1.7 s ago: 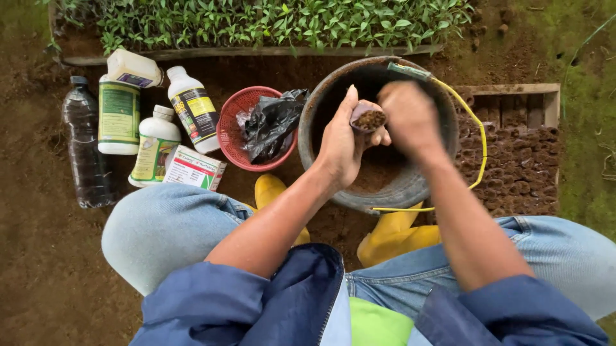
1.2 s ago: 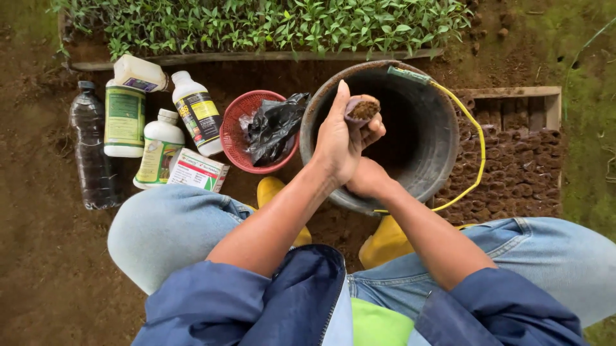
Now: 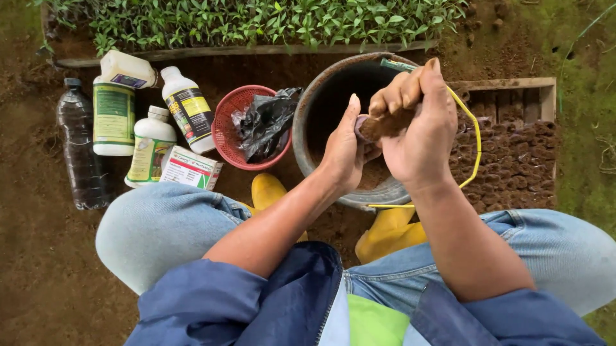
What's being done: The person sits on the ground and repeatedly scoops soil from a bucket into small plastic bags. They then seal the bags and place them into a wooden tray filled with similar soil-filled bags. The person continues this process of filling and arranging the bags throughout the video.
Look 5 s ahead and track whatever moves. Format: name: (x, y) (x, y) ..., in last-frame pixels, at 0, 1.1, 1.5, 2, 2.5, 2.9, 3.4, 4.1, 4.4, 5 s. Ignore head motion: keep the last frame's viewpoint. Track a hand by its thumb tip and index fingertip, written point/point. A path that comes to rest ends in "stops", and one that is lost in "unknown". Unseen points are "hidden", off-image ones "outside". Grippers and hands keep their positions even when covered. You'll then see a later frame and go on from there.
small soil-filled plastic bag: (367, 128) (354, 119) (354, 115) (343, 103) (346, 108) (347, 108) (358, 122) (349, 112) (345, 112) (349, 107)
left hand: (354, 97)/(371, 127) (338, 91)/(365, 111) (337, 86)/(365, 108) (322, 74)/(353, 100) (326, 78)/(357, 104) (326, 80)/(358, 104) (343, 92)/(365, 117) (333, 84)/(344, 107) (331, 82)/(348, 108) (330, 81)/(354, 100)
right hand: (434, 63)/(413, 103) (374, 130)/(359, 98) (375, 135)/(354, 109) (390, 104)/(385, 80) (344, 182)/(352, 182) (380, 140)/(370, 133) (380, 114)/(363, 89) (384, 131)/(343, 102) (389, 123)/(351, 91) (385, 128)/(343, 100)

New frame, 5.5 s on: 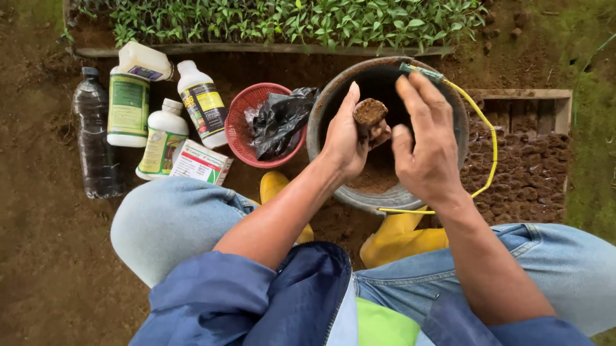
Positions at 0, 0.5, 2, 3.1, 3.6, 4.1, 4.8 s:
small soil-filled plastic bag: (370, 113) (378, 123) (362, 109) (325, 86) (379, 126) (412, 146) (420, 148)
left hand: (353, 83)/(382, 111) (360, 93)/(393, 116) (368, 120)/(366, 95) (331, 95)/(328, 73) (381, 138)/(385, 114) (410, 159)/(421, 129) (418, 167)/(436, 111)
right hand: (405, 126)/(399, 81) (372, 142)/(376, 100) (375, 136)/(387, 103) (407, 151)/(410, 160) (453, 200)/(450, 176) (440, 164)/(437, 138) (425, 147)/(417, 132)

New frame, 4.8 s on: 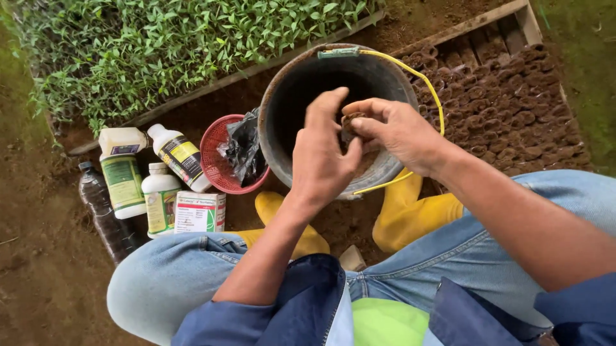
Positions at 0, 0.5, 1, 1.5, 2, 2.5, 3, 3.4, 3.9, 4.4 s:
small soil-filled plastic bag: (350, 125) (349, 131) (346, 137) (342, 133) (411, 66) (468, 43) (452, 57) (448, 62) hidden hidden
left hand: (356, 143)/(343, 87) (332, 114)/(362, 127) (328, 122)/(357, 135) (324, 120)/(348, 123) (358, 132)/(366, 134) (368, 160)/(359, 147) (365, 149)/(358, 138) (365, 147)/(358, 137) (360, 164)/(359, 143) (321, 152)/(320, 130)
right hand: (354, 122)/(345, 110) (347, 129)/(341, 115) (344, 137)/(336, 120) (334, 148)/(335, 113) (408, 71)/(399, 61) (466, 41)/(468, 29) (464, 66)/(447, 44) (446, 55)/(450, 62) (475, 12)/outside (387, 141)/(344, 112)

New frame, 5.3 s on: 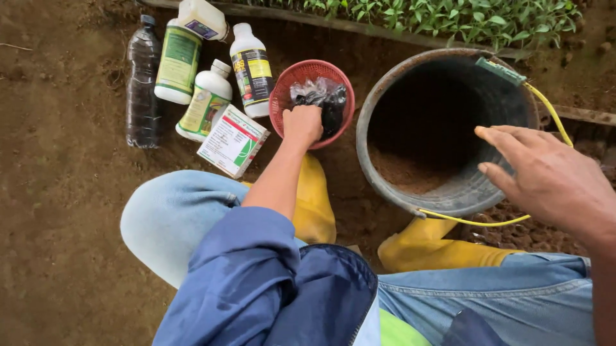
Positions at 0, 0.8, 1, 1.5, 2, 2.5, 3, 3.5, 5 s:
small clear plastic bag: hidden hidden hidden (312, 70) (396, 66) (496, 110) (489, 119) (477, 123) (502, 108)
crumpled black plastic bag: (325, 108) (336, 101) (336, 104) (341, 100) stops
left hand: (314, 123)/(318, 121) (313, 76)/(318, 91) (313, 83)/(314, 89) (308, 67)/(312, 73) (392, 61)/(393, 65) (473, 103)/(470, 120) (495, 105)/(491, 95) (471, 102)/(463, 118) (492, 111)/(489, 110)
right hand: (485, 170)/(481, 129) (502, 173)/(500, 134) (501, 177)/(499, 139) (504, 177)/(501, 138) (508, 144)/(504, 118) (515, 116)/(510, 120) (510, 111)/(496, 125) (487, 128)/(508, 108) (519, 114)/(513, 112)

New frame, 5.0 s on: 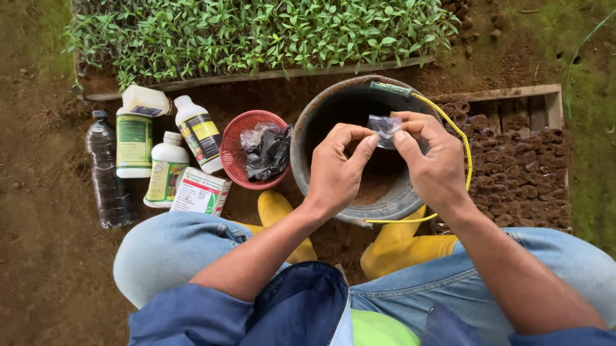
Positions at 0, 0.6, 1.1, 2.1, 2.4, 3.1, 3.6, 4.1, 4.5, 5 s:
small clear plastic bag: (383, 131) (386, 132) (382, 133) (384, 136) (391, 135) (330, 102) (328, 111) (346, 132) (364, 143) (363, 144)
left hand: (374, 136)/(375, 134) (375, 141)/(375, 135) (378, 133)/(382, 127) (376, 136)/(387, 128) (369, 122)/(393, 131) (335, 122)/(339, 105) (332, 146)/(331, 123) (346, 153)/(345, 139) (356, 158)/(362, 151) (363, 157)/(363, 154)
right hand: (396, 133)/(394, 131) (398, 133)/(398, 132) (392, 137)/(393, 134) (399, 136)/(396, 135) (398, 141)/(392, 130) (367, 156)/(372, 129) (334, 174)/(340, 166) (351, 164)/(353, 163) (412, 89)/(396, 99) (412, 86)/(389, 106)

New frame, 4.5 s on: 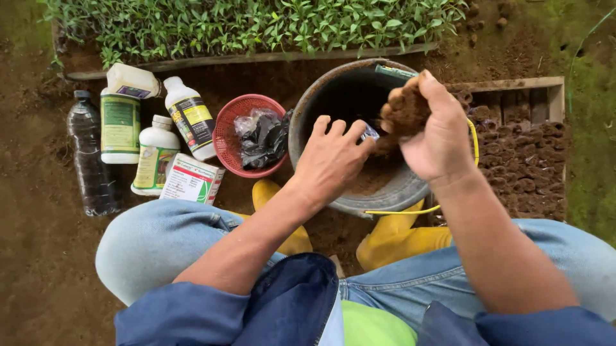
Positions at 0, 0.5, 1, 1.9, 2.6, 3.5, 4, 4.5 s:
left hand: (360, 149)/(366, 142) (367, 148)/(367, 145) (360, 142)/(360, 139) (352, 150)/(360, 143) (352, 150)/(353, 148) (352, 148)/(359, 144) (352, 152)/(357, 144) (348, 153)/(351, 151)
right hand: (425, 75)/(407, 87) (425, 72)/(400, 94) (390, 129)/(364, 126) (343, 184)/(343, 177) (403, 135)/(365, 110) (355, 172)/(350, 172) (354, 176)/(356, 171) (388, 131)/(360, 108)

